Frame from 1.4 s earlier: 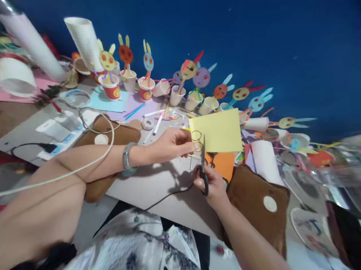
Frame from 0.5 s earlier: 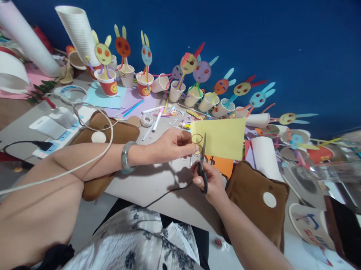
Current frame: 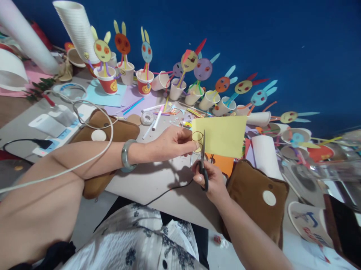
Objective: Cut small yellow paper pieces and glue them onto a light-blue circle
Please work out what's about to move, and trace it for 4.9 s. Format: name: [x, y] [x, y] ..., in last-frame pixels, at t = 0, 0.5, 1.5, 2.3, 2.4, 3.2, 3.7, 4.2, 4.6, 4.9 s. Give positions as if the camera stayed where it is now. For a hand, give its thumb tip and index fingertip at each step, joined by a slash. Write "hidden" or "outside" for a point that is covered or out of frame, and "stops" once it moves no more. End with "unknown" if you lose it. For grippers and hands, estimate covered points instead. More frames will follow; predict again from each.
yellow paper sheet: [221, 136] [215, 133] [217, 138] [219, 145] [218, 146] [222, 150] [220, 149] [220, 151] [217, 154] [215, 154]
left hand: [198, 145]/[189, 152] [200, 145]/[194, 148] [199, 149]/[192, 152] [200, 152]/[193, 155] [200, 152]/[194, 156] [208, 146]/[190, 152] [205, 149]/[190, 154] [199, 142]/[188, 154] stops

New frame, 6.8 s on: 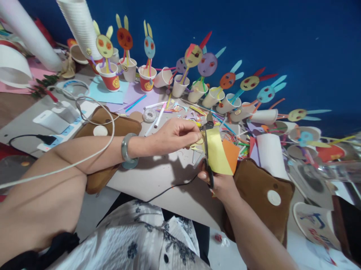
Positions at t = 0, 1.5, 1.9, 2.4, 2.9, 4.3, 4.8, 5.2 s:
yellow paper sheet: [216, 152] [217, 154] [218, 154] [219, 153] [219, 153] [222, 151] [223, 148] [206, 149]
small yellow paper piece with drawn circles: hidden hidden hidden hidden hidden [187, 136] [187, 134] [184, 128]
left hand: [199, 136]/[192, 145] [199, 139]/[191, 144] [197, 139]/[191, 144] [197, 137]/[192, 143] [197, 139]/[192, 144] [196, 140]/[192, 145] [194, 140]/[191, 144] [193, 133]/[191, 137]
right hand: [193, 171]/[203, 173] [192, 171]/[200, 168] [192, 172]/[200, 169] [192, 174]/[201, 170] [191, 173]/[201, 169] [194, 172]/[203, 170] [194, 170]/[204, 173] [196, 164]/[212, 172]

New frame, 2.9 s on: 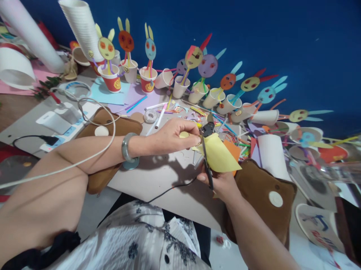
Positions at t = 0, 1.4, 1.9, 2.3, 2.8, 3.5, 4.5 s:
black-handled scissors: [206, 161] [207, 162] [207, 160] [211, 158] [228, 155] [211, 157] [217, 155]
yellow paper sheet: [219, 154] [222, 151] [223, 149] [201, 150] stops
small yellow paper piece with drawn circles: hidden [188, 136] [187, 135] [184, 128] [190, 133] [198, 156] [203, 152]
left hand: [198, 140]/[193, 145] [197, 141]/[193, 145] [195, 141]/[192, 145] [194, 134]/[191, 138] [197, 133]/[198, 135] [193, 167]/[204, 158] [204, 161]/[195, 160]
right hand: [192, 173]/[202, 169] [195, 173]/[204, 171] [195, 170]/[205, 173] [197, 165]/[212, 172] [209, 158]/[216, 165] [195, 163]/[201, 167] [195, 162]/[202, 166]

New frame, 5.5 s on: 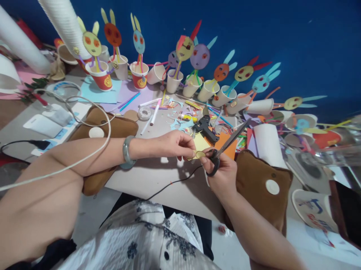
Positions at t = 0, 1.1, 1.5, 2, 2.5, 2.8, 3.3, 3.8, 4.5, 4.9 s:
black-handled scissors: [220, 151] [199, 154] [199, 155] [199, 155] [197, 154] [197, 152] [206, 148] [221, 150] stops
small yellow paper piece with drawn circles: [199, 155] [198, 125] [199, 131] [198, 133] [197, 131] [194, 129] [194, 133] [196, 151] [196, 153] [199, 153]
left hand: [196, 157]/[192, 155] [193, 128]/[187, 131] [191, 135]/[189, 135] [191, 135]/[188, 136] [190, 133]/[187, 135] [191, 133]/[187, 134] [196, 133]/[194, 138] [200, 149]/[194, 147] [200, 149]/[194, 154] [205, 160]/[196, 155]
right hand: [195, 158]/[204, 157] [185, 167]/[200, 167] [188, 166]/[198, 168] [189, 166]/[197, 168] [189, 161]/[197, 168] [189, 160]/[199, 168] [197, 159]/[197, 163] [203, 153]/[201, 157] [193, 157]/[200, 158] [196, 157]/[200, 157]

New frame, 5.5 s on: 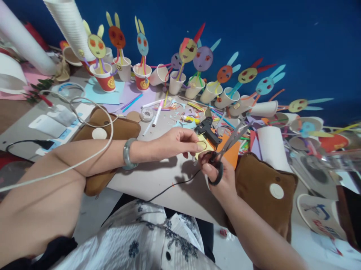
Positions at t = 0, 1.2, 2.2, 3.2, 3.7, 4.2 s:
black-handled scissors: [221, 154] [203, 156] stops
small yellow paper piece with drawn circles: [201, 146] [201, 140] stops
left hand: [211, 151]/[198, 150] [209, 142]/[196, 146] [212, 141]/[195, 145] [212, 141]/[196, 145] [212, 141]/[197, 144] [208, 139]/[195, 143]
right hand: [203, 163]/[203, 162] [192, 170]/[194, 169] [192, 169]/[195, 170] [195, 171]/[197, 171] stops

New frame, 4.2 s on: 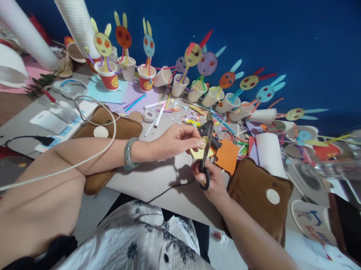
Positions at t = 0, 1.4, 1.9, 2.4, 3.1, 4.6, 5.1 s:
left hand: [211, 144]/[198, 146] [203, 145]/[196, 147] [202, 145]/[195, 146] [201, 144]/[195, 146] [203, 143]/[196, 145] [203, 145]/[195, 147] [203, 146]/[195, 147]

